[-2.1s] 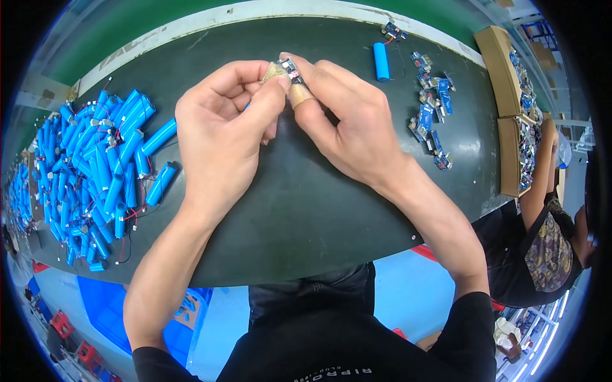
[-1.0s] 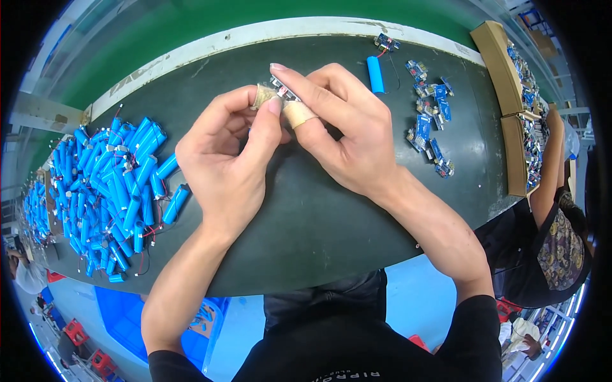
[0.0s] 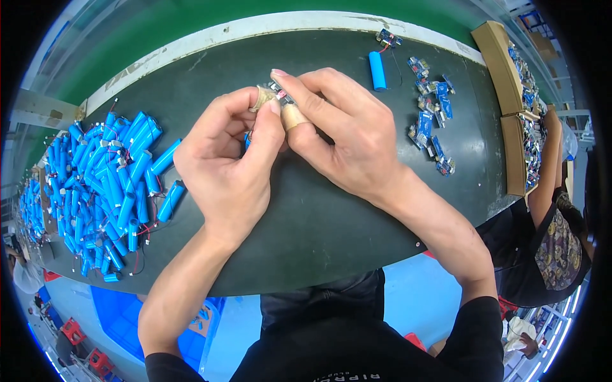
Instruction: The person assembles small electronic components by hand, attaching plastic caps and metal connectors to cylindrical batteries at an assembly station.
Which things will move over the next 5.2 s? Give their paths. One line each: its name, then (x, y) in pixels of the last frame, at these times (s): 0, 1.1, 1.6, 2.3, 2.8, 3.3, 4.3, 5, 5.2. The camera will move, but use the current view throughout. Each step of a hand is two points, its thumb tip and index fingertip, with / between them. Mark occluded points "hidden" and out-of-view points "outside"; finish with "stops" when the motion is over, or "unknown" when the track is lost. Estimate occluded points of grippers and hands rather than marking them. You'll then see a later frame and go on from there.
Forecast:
blue cylindrical battery with wires: (248, 140) (247, 138) (243, 154) (251, 155) (241, 156) (293, 100) (356, 67) (355, 61) (355, 61)
small circuit board: (279, 94) (283, 91) (288, 99) (295, 102) (286, 100) (323, 63) (378, 40) (372, 32) (372, 32)
blue cylindrical battery with wires: (170, 202) (170, 202) (170, 202) (170, 202) (170, 202) (170, 202) (170, 202) (172, 188) (203, 201)
small circuit board: (418, 67) (418, 67) (418, 67) (418, 67) (418, 67) (418, 67) (425, 51) (293, 118) (305, 122)
left hand: (273, 109)/(267, 92) (276, 113)/(264, 94) (282, 124)/(266, 105) (286, 128)/(270, 110) (282, 125)/(267, 108) (270, 93)/(254, 74) (340, 91)/(328, 72) (167, 210)/(157, 192) (189, 200)/(182, 189)
right hand: (296, 116)/(275, 76) (293, 116)/(274, 72) (299, 119)/(282, 73) (306, 120)/(288, 74) (300, 121)/(282, 74) (346, 77)/(326, 54) (415, 57)/(421, 45) (306, 123)/(293, 88) (291, 147)/(275, 101)

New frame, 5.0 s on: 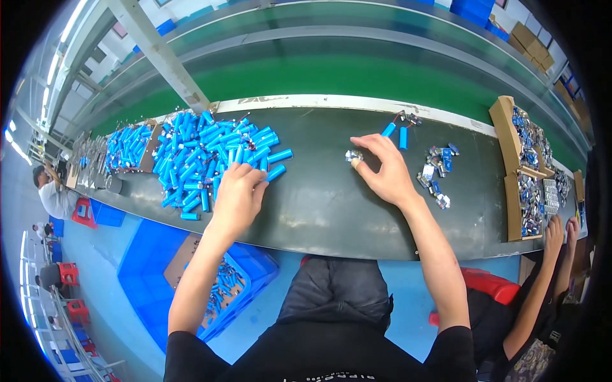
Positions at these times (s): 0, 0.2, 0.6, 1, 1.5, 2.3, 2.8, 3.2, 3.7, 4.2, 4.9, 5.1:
blue cylindrical battery with wires: (274, 174) (296, 181) (323, 173) hidden hidden (333, 156) (329, 160) (326, 159) (330, 158) (314, 150) stops
small circuit board: (353, 157) (358, 156) (357, 155) hidden hidden (356, 158) (356, 158) (356, 158) (356, 158) (355, 157) (355, 148) (363, 140)
left hand: (263, 187)/(263, 173) (288, 179)/(284, 173) (318, 172)/(314, 141) (334, 176)/(345, 132) (354, 159)/(353, 151) (350, 153)/(352, 148) (349, 155)/(350, 147) (347, 152)/(347, 147) (346, 155)/(346, 150) (337, 144)/(333, 138) stops
right hand: (359, 162)/(356, 142) (348, 169)/(346, 143) (333, 182)/(328, 174) (345, 169)/(342, 160) (362, 151)/(356, 149) (366, 147)/(357, 151) (362, 146)/(358, 153) (359, 152)/(354, 151) (361, 152)/(353, 154) (361, 156)/(361, 143) (352, 154)/(350, 141) (360, 144)/(353, 137)

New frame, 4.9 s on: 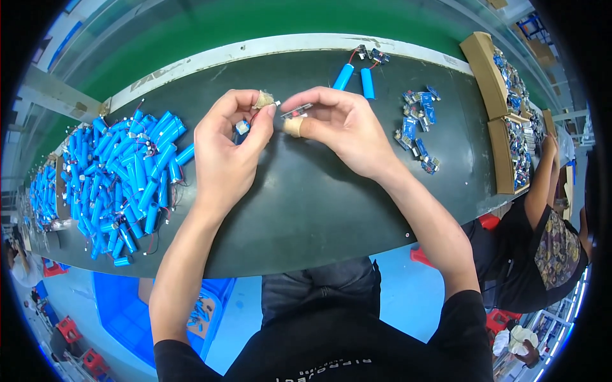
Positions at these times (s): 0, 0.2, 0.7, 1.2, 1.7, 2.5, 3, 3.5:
small circuit board: (296, 111) (307, 97) (312, 105) (303, 92) (288, 103) (277, 102) (275, 106) (281, 98)
right hand: (294, 121)/(286, 101) (304, 105)/(290, 95) (293, 116)/(288, 114) (299, 113)/(285, 84) (287, 123)/(277, 90) (286, 119)/(274, 91) (285, 121)/(274, 96) (290, 115)/(276, 92)

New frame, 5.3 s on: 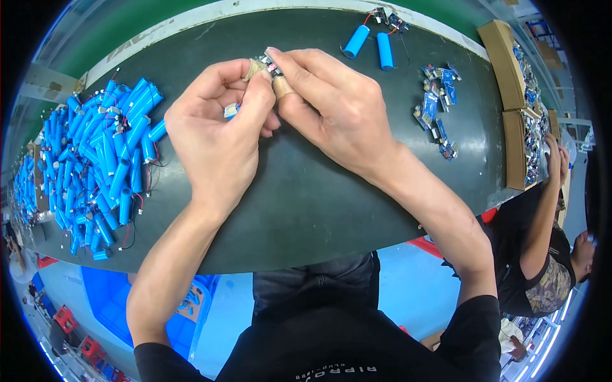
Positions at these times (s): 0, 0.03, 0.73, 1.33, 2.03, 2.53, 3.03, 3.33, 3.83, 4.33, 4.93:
blue cylindrical battery with wires: (356, 41) (356, 41) (356, 41) (356, 41) (356, 41) (356, 41) (356, 41) (356, 41) (356, 41) (373, 33) (418, 54)
blue cylindrical battery with wires: (230, 112) (231, 112) (232, 116) (243, 111) hidden hidden (387, 52) (329, 39) (317, 25) (340, 26) (404, 63)
small circuit board: (271, 65) (271, 65) (268, 69) (275, 57) (280, 57) (284, 57) (382, 15) outside (381, 11) stops
small circuit board: hidden hidden hidden hidden hidden hidden hidden hidden (430, 75) (430, 75) (443, 81)
left hand: (266, 75)/(264, 68) (266, 76)/(264, 68) (267, 82)/(260, 68) (270, 85)/(258, 67) (275, 83)/(261, 71) (280, 84)/(267, 71) (260, 61)/(249, 55) (259, 54)/(255, 56) (304, 82)/(287, 31) (371, 81)/(341, 31) (333, 77)/(316, 39)
right hand: (286, 90)/(270, 55) (286, 91)/(269, 55) (286, 93)/(269, 55) (287, 80)/(275, 41) unknown

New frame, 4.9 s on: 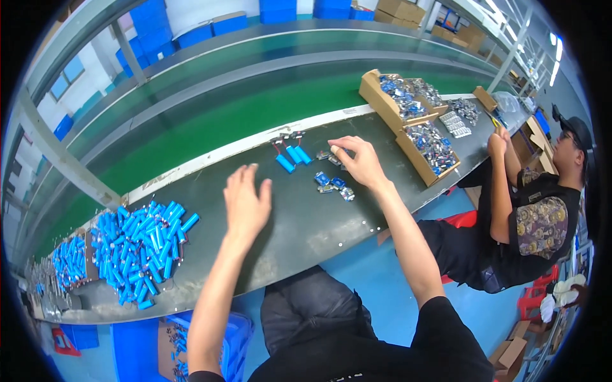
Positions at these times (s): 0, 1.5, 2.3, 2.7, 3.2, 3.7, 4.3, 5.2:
blue cylindrical battery with wires: (189, 223) (241, 191) (241, 225) (245, 228) (249, 231) (229, 215) (231, 213) (224, 205)
small circuit board: (326, 156) hidden hidden hidden hidden (268, 202) stops
left hand: (265, 184)/(253, 167) (215, 196)/(225, 201) (225, 218)/(220, 212) (220, 218)/(216, 214) (234, 212)/(240, 205) (238, 183)/(242, 187) (241, 188)/(238, 179) (239, 188)/(236, 184)
right hand: (337, 150)/(336, 141) (235, 225)/(227, 219) (244, 219)/(236, 207) (235, 229)/(227, 223) (246, 217)/(237, 220) (254, 180)/(246, 174) (257, 188)/(249, 182) (253, 185)/(248, 181)

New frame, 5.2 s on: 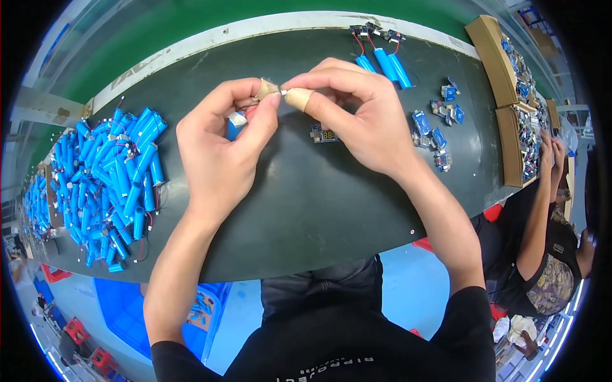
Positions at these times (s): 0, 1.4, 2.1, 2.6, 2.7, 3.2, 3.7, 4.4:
small circuit board: (324, 135) (283, 93) (280, 95) (282, 93) (280, 94) (278, 95) (278, 88) (278, 90)
left hand: (273, 99)/(266, 90) (271, 101)/(271, 108) (272, 107)/(268, 103) (272, 100)/(272, 96) (269, 100)/(271, 95) (268, 100)/(271, 97) (274, 99)/(268, 91) (273, 103)/(266, 94)
right hand: (303, 99)/(292, 88) (287, 113)/(272, 73) (287, 116)/(270, 75) (284, 112)/(273, 80) (282, 113)/(272, 81) (280, 113)/(272, 80) (290, 105)/(274, 74) (292, 109)/(276, 77)

